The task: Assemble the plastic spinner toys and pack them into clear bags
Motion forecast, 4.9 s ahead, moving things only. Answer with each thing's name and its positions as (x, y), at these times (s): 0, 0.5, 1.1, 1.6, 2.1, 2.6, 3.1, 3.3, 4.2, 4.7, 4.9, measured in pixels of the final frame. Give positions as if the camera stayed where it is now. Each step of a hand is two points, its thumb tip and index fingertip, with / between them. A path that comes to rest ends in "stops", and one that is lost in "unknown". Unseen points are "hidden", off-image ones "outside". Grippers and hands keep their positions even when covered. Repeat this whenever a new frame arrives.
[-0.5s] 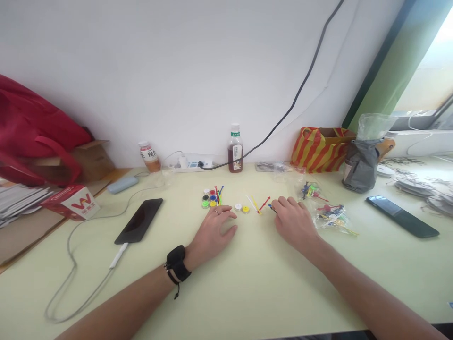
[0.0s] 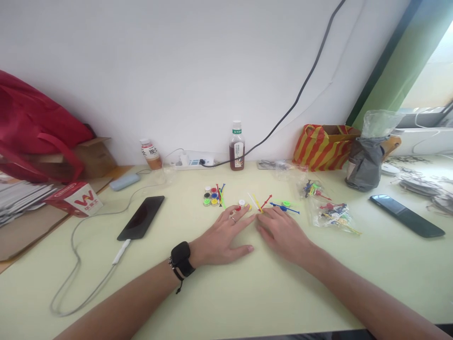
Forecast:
white plastic disc: (241, 202) (241, 202) (241, 202) (241, 202) (241, 202) (241, 202) (241, 202) (241, 202) (241, 202) (243, 211) (246, 227)
white plastic arrow: (252, 199) (251, 199) (249, 200) (249, 217) (255, 230) (250, 224) (245, 224) (244, 224) hidden hidden (253, 225)
yellow plastic disc: (248, 208) (247, 207) (240, 218) (238, 215) (234, 203) stops
red plastic arrow: (265, 202) (265, 202) (257, 199) stops
left hand: (251, 250)/(258, 217) (255, 254)/(260, 218) (242, 224)/(249, 207) (234, 219)/(244, 222) (242, 230)/(249, 212) (252, 239)/(247, 248) (248, 229)/(244, 241) (246, 228)/(244, 239) (246, 229)/(247, 232) (243, 229)/(245, 222) (245, 232)/(248, 218)
right hand: (261, 227)/(258, 227) (257, 225)/(252, 215) (253, 226)/(245, 213) (260, 227)/(250, 234) (259, 229)/(246, 231) (255, 223)/(242, 222) (251, 227)/(242, 231) (252, 229)/(248, 230) (255, 223)/(249, 214) (256, 218)/(260, 224) (257, 221)/(272, 228)

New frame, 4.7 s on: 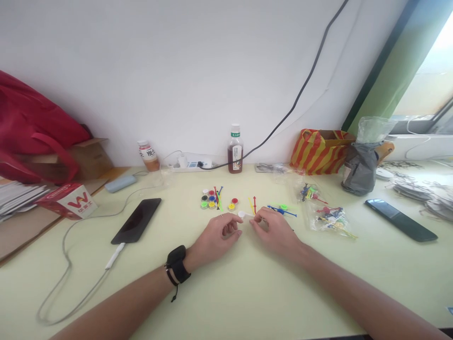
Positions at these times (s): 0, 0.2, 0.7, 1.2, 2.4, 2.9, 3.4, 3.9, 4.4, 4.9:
white plastic disc: (241, 214) (245, 230) (237, 225) (238, 226) (241, 230) (241, 232) (244, 224) (245, 223) (242, 221) (244, 225)
white plastic arrow: hidden (251, 229) (255, 223) (256, 218) (249, 230) (246, 231) (248, 232) (247, 225) stops
left hand: (241, 232)/(243, 225) (243, 236)/(246, 222) (244, 230)/(240, 229) (245, 237)/(245, 227) (246, 235)/(251, 230) (245, 237)/(246, 237) (244, 229)/(244, 224) stops
right hand: (254, 222)/(258, 227) (255, 225)/(270, 232) (252, 223)/(248, 229) (256, 216)/(256, 222) (250, 233)/(250, 236) (251, 233)/(251, 237) (256, 220)/(249, 211) (251, 225)/(253, 229) (251, 221)/(259, 232) (249, 227)/(248, 213)

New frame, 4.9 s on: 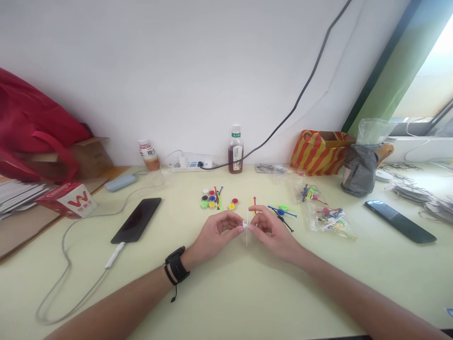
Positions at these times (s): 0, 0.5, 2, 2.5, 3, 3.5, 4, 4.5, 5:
white plastic disc: (245, 225) (244, 224) (259, 232) (264, 225) (269, 218) (273, 212) stops
white plastic arrow: (247, 229) (247, 230) (256, 229) (271, 209) stops
yellow plastic disc: (231, 207) (231, 207) (233, 207) (242, 223) (243, 227) (239, 229) (243, 232) stops
yellow plastic arrow: (254, 211) (254, 211) (254, 211) (254, 211) (250, 221) (248, 219) (246, 219) (244, 225) (246, 224)
left hand: (245, 230)/(243, 224) (244, 228)/(242, 223) (233, 227)/(239, 212) (239, 234)/(249, 222) (243, 236)/(250, 222) (242, 235)/(248, 230) (244, 241)/(251, 230) (234, 226)/(240, 229) (236, 223)/(241, 224)
right hand: (250, 227)/(248, 213) (255, 226)/(263, 237) (265, 231)/(269, 236) (273, 211)/(270, 212) (256, 235)/(250, 237) (256, 232)/(252, 235) (253, 234)/(246, 233) (252, 242)/(243, 241) (254, 226)/(248, 214)

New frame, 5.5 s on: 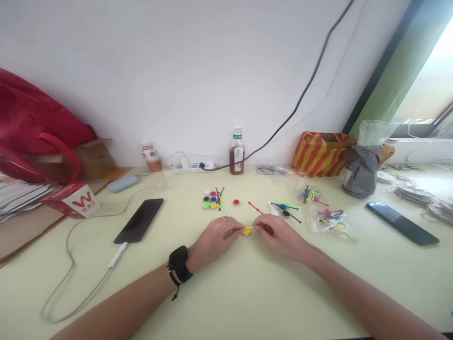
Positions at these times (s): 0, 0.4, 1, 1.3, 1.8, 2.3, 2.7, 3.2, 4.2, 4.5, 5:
red plastic arrow: (256, 209) (256, 209) (256, 209) (256, 209) (256, 209) (255, 208) (260, 215) (258, 216) (258, 219) (251, 220) (249, 230)
left hand: (240, 230)/(246, 232) (241, 234)/(250, 233) (246, 246)/(250, 239) (246, 247)/(249, 234) (233, 217)/(238, 213) (230, 214)/(237, 212) (230, 213)/(236, 212) (232, 214)/(236, 214) (234, 219)/(238, 218) stops
right hand: (259, 228)/(258, 235) (260, 229)/(257, 237) (260, 231)/(255, 238) (257, 232)/(251, 229) (257, 222)/(276, 239) (272, 221)/(254, 211) (269, 217)/(265, 222) (269, 217)/(264, 222) (257, 217)/(260, 219) (255, 220)/(256, 221) (254, 231)/(249, 236)

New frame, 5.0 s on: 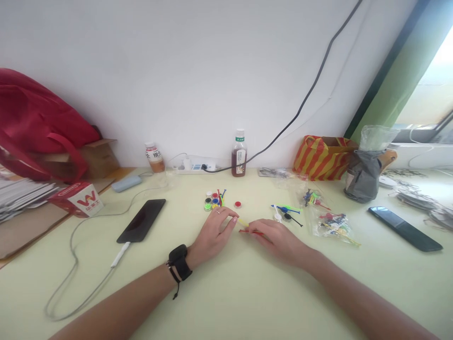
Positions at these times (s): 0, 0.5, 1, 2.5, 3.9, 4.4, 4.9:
yellow plastic disc: (247, 230) (258, 223) (271, 215) stops
yellow plastic arrow: (245, 227) (257, 220) (271, 213) stops
red plastic arrow: (251, 232) (267, 216) (258, 226) (252, 234) (250, 232) (253, 232) (251, 228)
red plastic disc: (238, 204) (238, 204) (239, 202) (249, 232) (249, 228) stops
left hand: (235, 218)/(240, 220) (245, 238)/(252, 219) (247, 232)/(253, 211) (256, 239)/(259, 237) (249, 229)/(248, 227) (250, 233)/(248, 228) (249, 233)/(249, 226)
right hand: (257, 233)/(251, 238) (272, 217)/(265, 222) (273, 231)/(260, 236) (260, 237)/(256, 241) (261, 239)/(261, 240) (257, 240)/(255, 237) (259, 238)/(259, 210)

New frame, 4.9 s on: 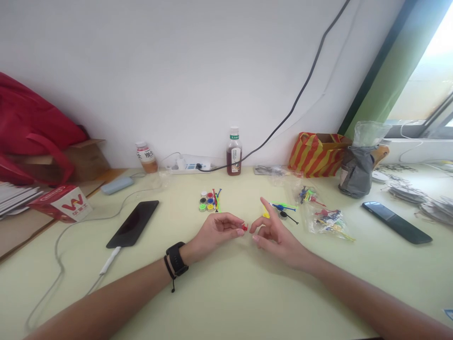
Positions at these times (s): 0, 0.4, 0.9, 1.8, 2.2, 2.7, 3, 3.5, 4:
black plastic spinner: (284, 214) (284, 214) (284, 214) hidden hidden (269, 221) (262, 227) (254, 233) (252, 231)
white plastic disc: (274, 214) (274, 214) (274, 214) (274, 214) (273, 215) (261, 224) (251, 232) (253, 242) (254, 241)
white plastic arrow: (273, 212) (273, 212) (273, 212) (273, 212) (273, 214) (261, 224) (251, 232) (253, 241) (256, 241)
yellow plastic disc: (266, 215) (266, 215) (266, 215) (266, 215) (265, 216) (253, 219) (238, 228) (244, 235) (239, 232)
yellow plastic arrow: (266, 213) (266, 213) hidden hidden (265, 213) (253, 217) (240, 228) (244, 234) (240, 231)
red plastic arrow: (246, 229) (246, 229) (246, 229) (240, 222) (240, 222) (243, 238) (242, 237) (240, 238) (239, 248)
red plastic disc: (244, 228) (244, 226) (244, 228) (239, 221) (236, 220) (242, 238) (240, 237) (237, 237) (232, 244)
blue plastic spinner: (280, 208) (280, 208) (280, 208) hidden hidden (261, 217) (248, 231) (247, 236) (246, 232)
green plastic spinner: (285, 207) (285, 207) (285, 207) hidden hidden hidden (250, 223) (247, 227) (246, 227)
left hand: (244, 234)/(244, 226) (244, 233)/(243, 226) (244, 233)/(244, 226) (238, 219)/(241, 218) (238, 216)/(238, 219) (249, 245)/(250, 224) (250, 242)/(250, 219) (249, 243)/(247, 226) (256, 265)/(252, 227)
right hand: (254, 238)/(253, 209) (256, 237)/(259, 237) (255, 241)/(252, 216) (267, 216)/(267, 202) (268, 218)/(265, 204) (262, 226)/(253, 211) (253, 241)/(248, 214) (253, 248)/(251, 224) (256, 247)/(249, 233)

